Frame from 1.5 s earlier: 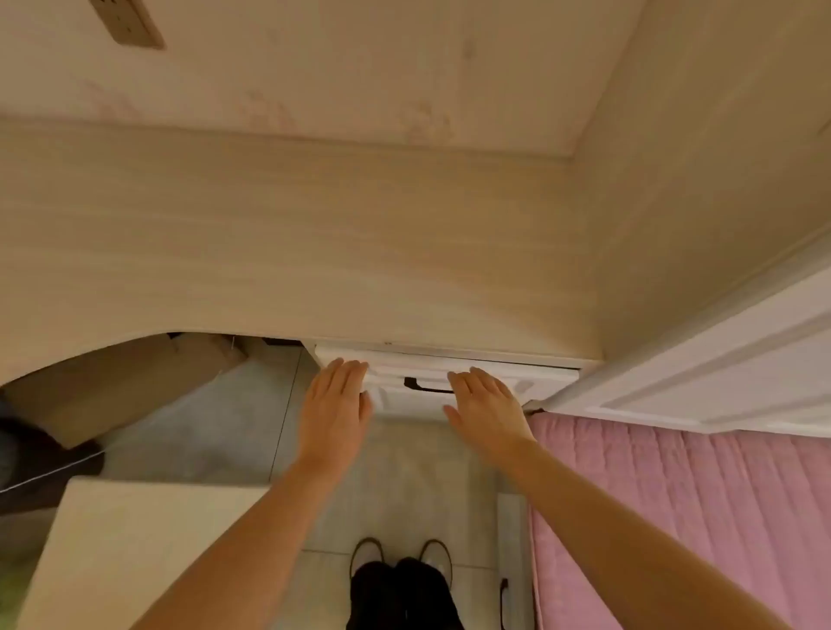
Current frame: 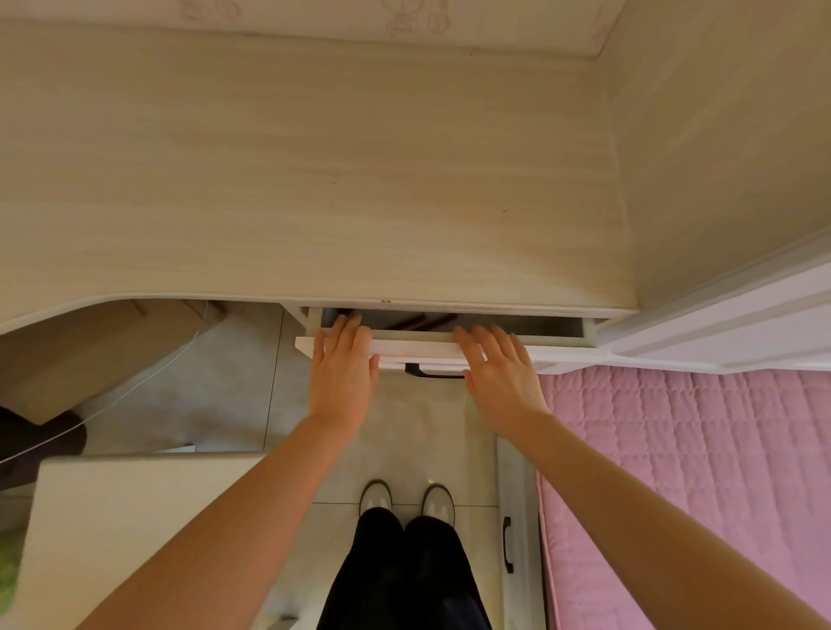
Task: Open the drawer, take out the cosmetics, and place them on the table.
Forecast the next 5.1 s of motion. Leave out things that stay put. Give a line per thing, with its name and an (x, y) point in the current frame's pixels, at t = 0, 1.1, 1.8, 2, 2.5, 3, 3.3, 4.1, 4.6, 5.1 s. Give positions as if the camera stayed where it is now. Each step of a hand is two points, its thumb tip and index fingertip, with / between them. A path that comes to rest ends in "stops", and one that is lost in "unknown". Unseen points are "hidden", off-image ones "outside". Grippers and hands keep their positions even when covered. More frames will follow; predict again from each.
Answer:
white drawer with black handle: (448, 340) (453, 398) (454, 414) stops
round white compact with metal ring: hidden (371, 360) (371, 360) (371, 360) (371, 360) (375, 360) (375, 363) (362, 358) (266, 255) (238, 137)
round pink compact with blue pattern: hidden (410, 389) (410, 389) (410, 389) (410, 389) (400, 391) (403, 392) (407, 374) (371, 269) (321, 134)
left hand: (370, 364)/(365, 344) (357, 506)/(365, 475) (362, 465)/(357, 469) (364, 418)/(359, 418) (376, 381)/(356, 340) (383, 371)/(357, 346) (385, 377)/(364, 353) (378, 356)/(356, 340) (281, 255)/(257, 243) (248, 141)/(223, 127)
right hand: (479, 377)/(467, 334) (512, 515)/(479, 470) (482, 489)/(475, 463) (458, 442)/(457, 428) (407, 396)/(432, 387) (399, 410)/(429, 392) (401, 411)/(426, 391) (419, 380)/(434, 355) (389, 275)/(402, 248) (332, 134)/(341, 115)

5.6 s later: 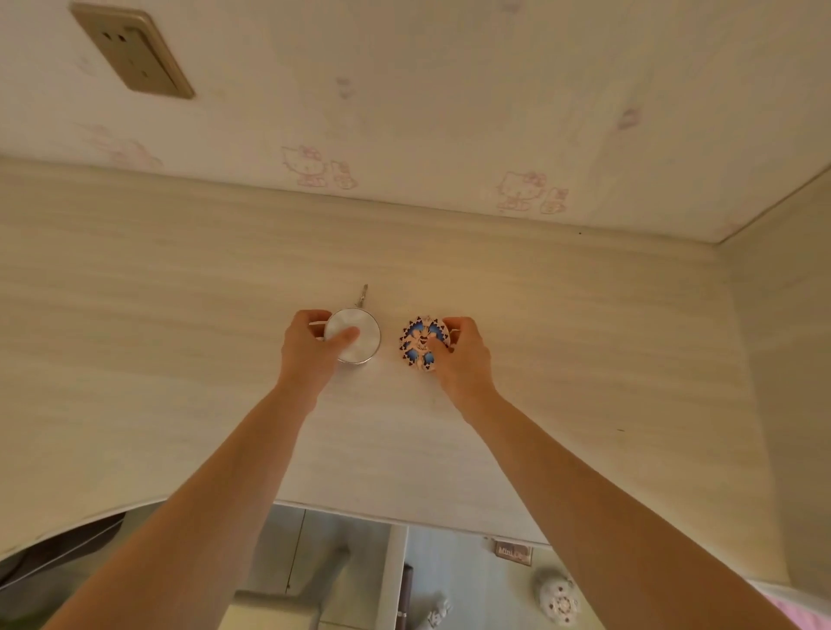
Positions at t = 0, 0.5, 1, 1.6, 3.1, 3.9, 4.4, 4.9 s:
square brown eyeshadow palette: (513, 552) (513, 552) (513, 552) (513, 552) (516, 577) (402, 547) (348, 433) (344, 422)
small ornate white round jar: (558, 599) (558, 599) (558, 599) (558, 599) (571, 627) (508, 580) (416, 444) (409, 430)
left hand: (355, 330)/(333, 317) (359, 320)/(343, 313) (356, 366)/(341, 331) (478, 604)/(486, 572) (508, 576)/(510, 562) (389, 539)/(377, 515) (341, 424)/(328, 411) (321, 410)/(323, 390)
right hand: (437, 336)/(445, 319) (440, 331)/(442, 323) (471, 390)/(479, 361) outside/(571, 598) outside/(580, 609) (492, 603)/(510, 548) (400, 460)/(420, 415) (394, 445)/(415, 405)

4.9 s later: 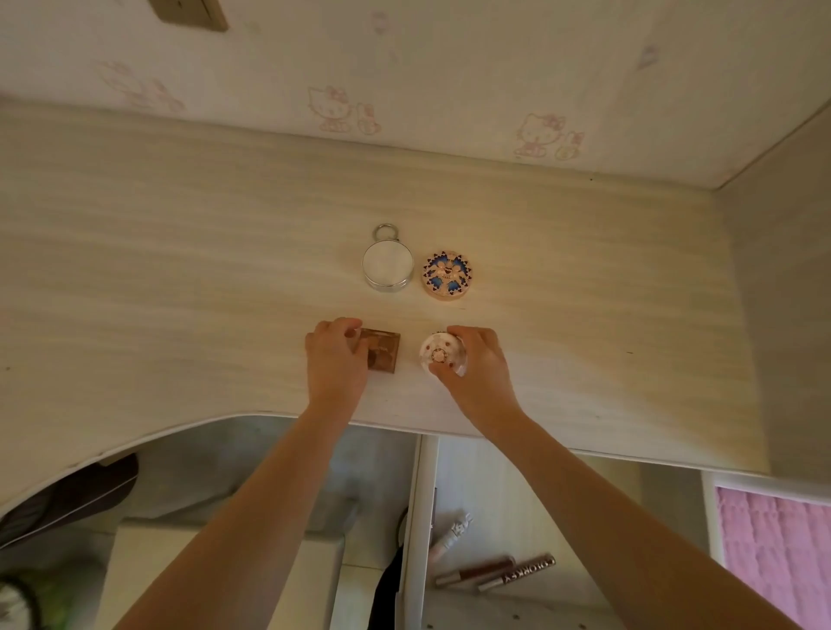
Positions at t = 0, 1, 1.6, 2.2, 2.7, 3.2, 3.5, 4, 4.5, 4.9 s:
square brown eyeshadow palette: (379, 349) (386, 318) stops
small ornate white round jar: (441, 353) (440, 321) stops
brown lipstick tube: (434, 513) (434, 513) (434, 513) (434, 513) (425, 516) (418, 518) (413, 520) (419, 531) (469, 535) (471, 526)
red-brown makeup pen with silver cap: (517, 573) (517, 573) (517, 573) (517, 573) (506, 579) (516, 576) (537, 558) (555, 547) (547, 573) (534, 531)
brown makeup pen with rose-gold cap: (475, 570) (475, 570) (475, 570) (475, 570) (475, 570) (475, 570) (475, 570) (475, 570) (490, 567) (489, 558)
left hand: (358, 337)/(358, 321) (392, 342)/(391, 321) (424, 446)/(431, 422) (464, 535)/(477, 497) (467, 515)/(447, 494) (446, 544)/(454, 510) (445, 550)/(446, 523) (447, 552)/(460, 528) (478, 547)/(471, 529) (477, 530)/(477, 511)
right hand: (430, 364)/(447, 331) (433, 340)/(448, 293) (513, 454)/(514, 415) (532, 552)/(525, 530) (529, 567)/(512, 525) (553, 575)/(531, 547) (557, 566)/(542, 549) (550, 550)/(543, 538) (528, 561)/(531, 561) (508, 542)/(520, 541)

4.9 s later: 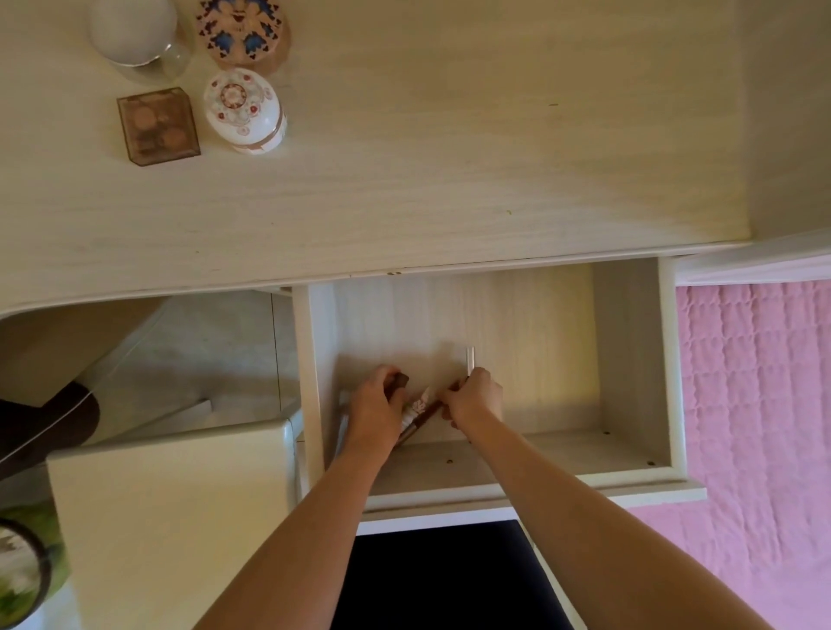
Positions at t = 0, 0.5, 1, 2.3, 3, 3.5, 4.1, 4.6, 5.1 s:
brown lipstick tube: (395, 384) (410, 397) (397, 386) (388, 327) (355, 82) (350, 56) (365, 53) (348, 53) (348, 73)
pink lip gloss with ornate white cap: (415, 408) (425, 406) (424, 408) (415, 323) (386, 99) (364, 51) (385, 59) (387, 71) (387, 71)
red-brown makeup pen with silver cap: (470, 374) (479, 368) (492, 372) (540, 338) (500, 87) (458, 44) (435, 49) (455, 82) (426, 81)
brown makeup pen with rose-gold cap: (430, 410) (446, 396) (469, 393) (497, 361) (465, 107) (437, 68) (428, 74) (409, 78) (409, 78)
left hand: (401, 387)/(401, 368) (421, 410)/(405, 398) (406, 393)/(398, 383) (417, 325)/(424, 307) (389, 89)/(388, 94) (367, 65)/(353, 88) (377, 63)/(367, 82) (352, 65)/(343, 67) (351, 78)/(336, 85)
right hand: (442, 391)/(455, 387) (449, 382)/(469, 379) (468, 378)/(482, 375) (509, 339)/(505, 298) (464, 88)/(461, 69) (442, 29)/(446, 30) (422, 24)/(426, 31) (449, 50)/(461, 47) (470, 72)/(455, 59)

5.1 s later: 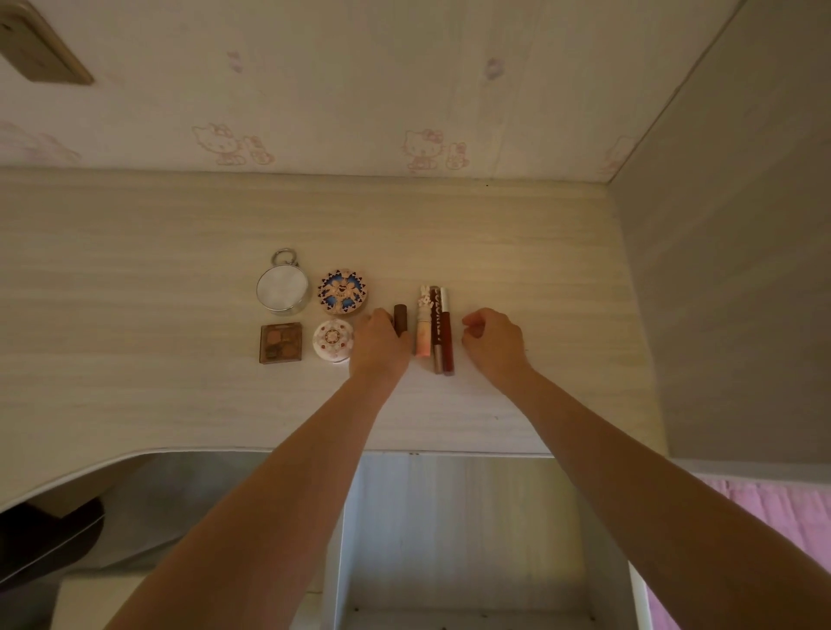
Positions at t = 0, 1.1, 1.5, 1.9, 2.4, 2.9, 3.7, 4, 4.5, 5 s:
white drawer with black handle: (480, 546) (480, 546) (477, 536) (477, 531) (476, 505) (475, 485) (475, 482) (476, 484) (472, 469) (471, 459)
left hand: (402, 327)/(392, 326) outside/(448, 614) outside/(454, 626) outside/(445, 625) (435, 624)/(436, 575) (439, 558)/(432, 530) (387, 508)/(382, 512) (391, 517)/(382, 511) (380, 470)/(381, 471) (368, 450)/(377, 450)
right hand: (474, 331)/(465, 320) outside/(482, 617) outside outside (501, 629)/(484, 575) (504, 578)/(478, 519) (557, 524)/(570, 526) (562, 516)/(560, 515) (567, 482)/(572, 470) (574, 475)/(568, 457)

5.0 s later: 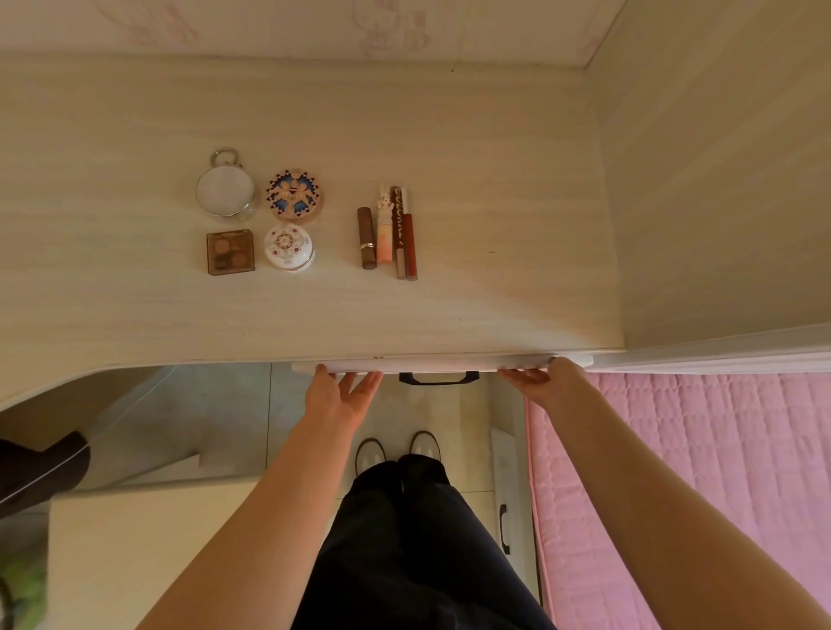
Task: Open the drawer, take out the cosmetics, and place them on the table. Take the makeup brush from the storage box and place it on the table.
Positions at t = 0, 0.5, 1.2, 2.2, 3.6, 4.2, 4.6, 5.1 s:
left hand: (334, 359)/(345, 360) (337, 355)/(349, 352) (362, 395)/(371, 382) outside/(525, 625) outside outside outside outside
right hand: (535, 373)/(531, 358) (539, 363)/(530, 344) (501, 431)/(503, 412) outside outside outside outside outside

